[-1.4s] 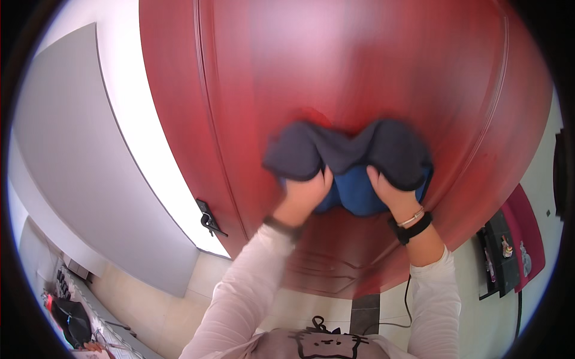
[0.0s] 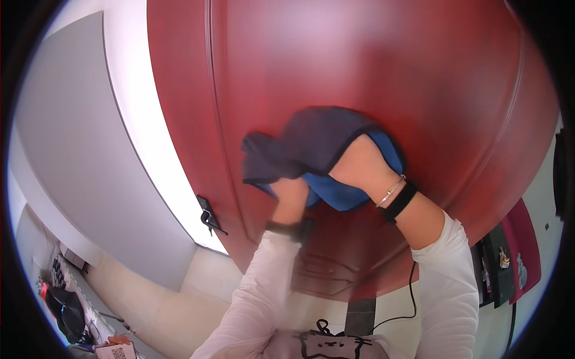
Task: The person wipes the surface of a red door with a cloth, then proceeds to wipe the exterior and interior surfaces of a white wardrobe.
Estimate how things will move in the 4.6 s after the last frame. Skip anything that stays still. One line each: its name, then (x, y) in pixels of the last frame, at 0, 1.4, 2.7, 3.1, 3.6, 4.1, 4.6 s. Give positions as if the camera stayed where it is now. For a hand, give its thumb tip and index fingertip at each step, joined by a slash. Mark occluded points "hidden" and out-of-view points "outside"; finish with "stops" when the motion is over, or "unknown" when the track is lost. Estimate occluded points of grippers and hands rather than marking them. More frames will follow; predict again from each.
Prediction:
dark gray and blue cleaning cloth: (319, 151) (371, 217) (329, 214) (303, 190) (297, 145) (333, 220) (355, 228)
left hand: (304, 158)/(292, 143) (388, 214)/(393, 206) (329, 205)/(334, 189) (307, 185)/(300, 168) (294, 155)/(281, 135) (339, 216)/(335, 199) (351, 225)/(353, 212)
right hand: (324, 150)/(315, 140) (382, 222)/(395, 210) (354, 213)/(364, 197) (318, 199)/(317, 175) (297, 149)/(293, 137) (337, 219)/(331, 209) (361, 223)/(367, 213)

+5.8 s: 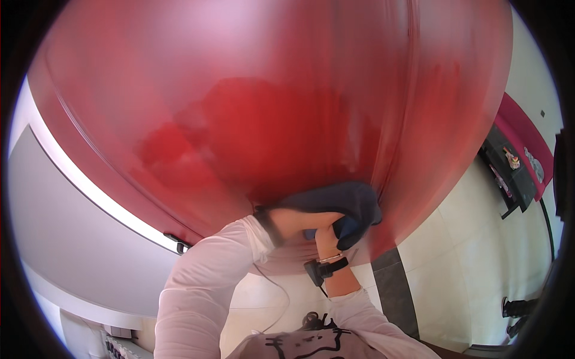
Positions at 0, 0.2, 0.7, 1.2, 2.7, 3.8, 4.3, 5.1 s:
dark gray and blue cleaning cloth: (341, 206) (359, 180) (309, 215) (253, 202) (258, 228) (235, 221) (268, 229) (253, 218)
left hand: (345, 206)/(353, 197) (344, 186)/(357, 165) (312, 212)/(307, 201) (277, 205)/(267, 201) (281, 212)/(279, 210) (248, 216)/(250, 213) (281, 220)/(284, 218) (258, 207)/(258, 208)
right hand: (334, 204)/(349, 196) (344, 183)/(361, 167) (310, 215)/(293, 204) (253, 215)/(241, 211) (261, 233)/(254, 234) (231, 226)/(232, 226) (251, 238)/(258, 232) (252, 226)/(254, 226)

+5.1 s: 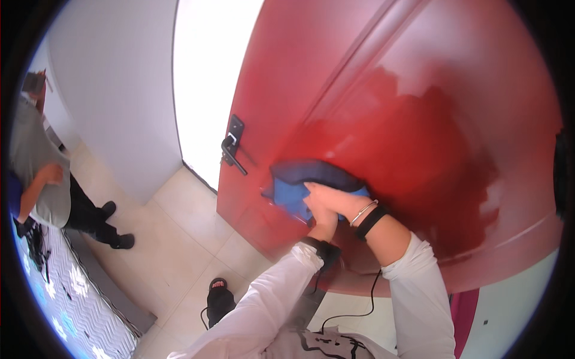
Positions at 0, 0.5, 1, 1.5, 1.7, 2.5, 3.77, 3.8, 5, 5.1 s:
dark gray and blue cleaning cloth: (310, 184) (314, 201) (366, 169) (355, 225) (346, 244) (355, 258) (377, 267) (377, 265) (359, 256) (362, 253)
left hand: (324, 182)/(319, 180) (330, 218)/(324, 203) (374, 195)/(380, 182) (372, 248)/(393, 228) (357, 245)/(370, 234) (390, 282)/(387, 286) (404, 285)/(402, 287) (406, 283)/(403, 285) (369, 261)/(374, 255) (372, 258)/(377, 252)
right hand: (309, 191)/(304, 191) (334, 214)/(340, 199) (378, 208)/(383, 193) (341, 234)/(353, 227) (329, 235)/(335, 230) (330, 244)/(335, 244) (349, 245)/(356, 250) (349, 244)/(356, 250) (343, 255)/(352, 249) (349, 253)/(359, 247)

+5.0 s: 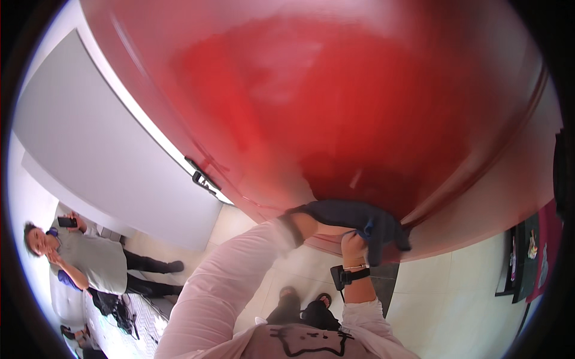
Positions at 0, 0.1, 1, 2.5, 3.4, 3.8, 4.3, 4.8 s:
dark gray and blue cleaning cloth: (364, 220) (361, 217) (317, 172) (304, 189) (257, 149) (263, 157) (242, 158) (220, 147)
left hand: (361, 225)/(371, 215) (360, 221)/(370, 211) (328, 184)/(320, 165) (318, 204)/(309, 189) (272, 169)/(267, 157) (265, 181)/(269, 169) (225, 169)/(232, 160) (201, 139)/(203, 128)
right hand: (354, 223)/(364, 213) (356, 220)/(366, 209) (323, 190)/(312, 171) (300, 188)/(300, 178) (267, 148)/(266, 142) (269, 152)/(266, 149) (261, 163)/(263, 158) (240, 150)/(244, 141)

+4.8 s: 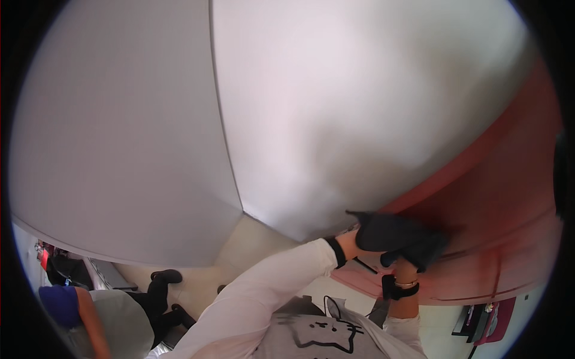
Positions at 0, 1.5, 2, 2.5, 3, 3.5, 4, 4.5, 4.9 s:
dark gray and blue cleaning cloth: (400, 238) (74, 208) (86, 220) (95, 219) (108, 163) (120, 157) (115, 216) (120, 224) (90, 198)
left hand: (406, 237)/(416, 227) (75, 229)/(53, 202) (73, 214)/(64, 192) (72, 218)/(68, 194) (98, 177)/(102, 151) (109, 173)/(115, 148) (103, 205)/(107, 182) (100, 217)/(103, 194) (81, 230)/(68, 204)
right hand: (399, 234)/(408, 228) (87, 197)/(72, 177) (100, 210)/(89, 189) (102, 234)/(97, 211) (106, 192)/(106, 176) (114, 191)/(114, 179) (113, 241)/(110, 228) (113, 243)/(112, 231) (98, 209)/(88, 196)

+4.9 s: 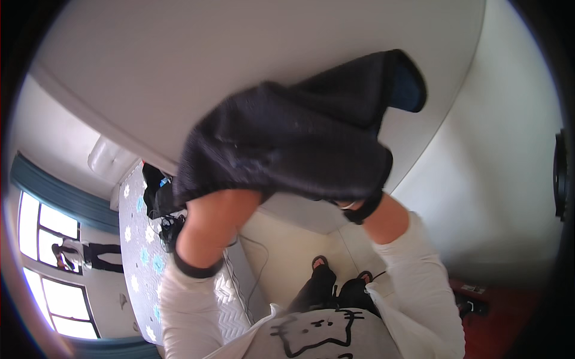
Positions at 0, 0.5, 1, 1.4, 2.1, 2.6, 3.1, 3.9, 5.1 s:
dark gray and blue cleaning cloth: (296, 139) (309, 160) (280, 176) (285, 172) (247, 111) (256, 129) outside (390, 187) (419, 235)
left hand: (265, 168)/(264, 133) (299, 186)/(283, 159) (305, 190)/(279, 161) (286, 182)/(230, 156) (248, 116)/(184, 60) (232, 139)/(219, 103) (363, 15)/(356, 11) (364, 231)/(362, 213) (401, 248)/(400, 234)
right hand: (297, 153)/(288, 132) (313, 168)/(297, 145) (285, 180)/(256, 142) (267, 182)/(236, 133) (269, 102)/(232, 43) (274, 121)/(262, 74) (365, 12)/outside (330, 208)/(362, 167) (347, 245)/(353, 223)

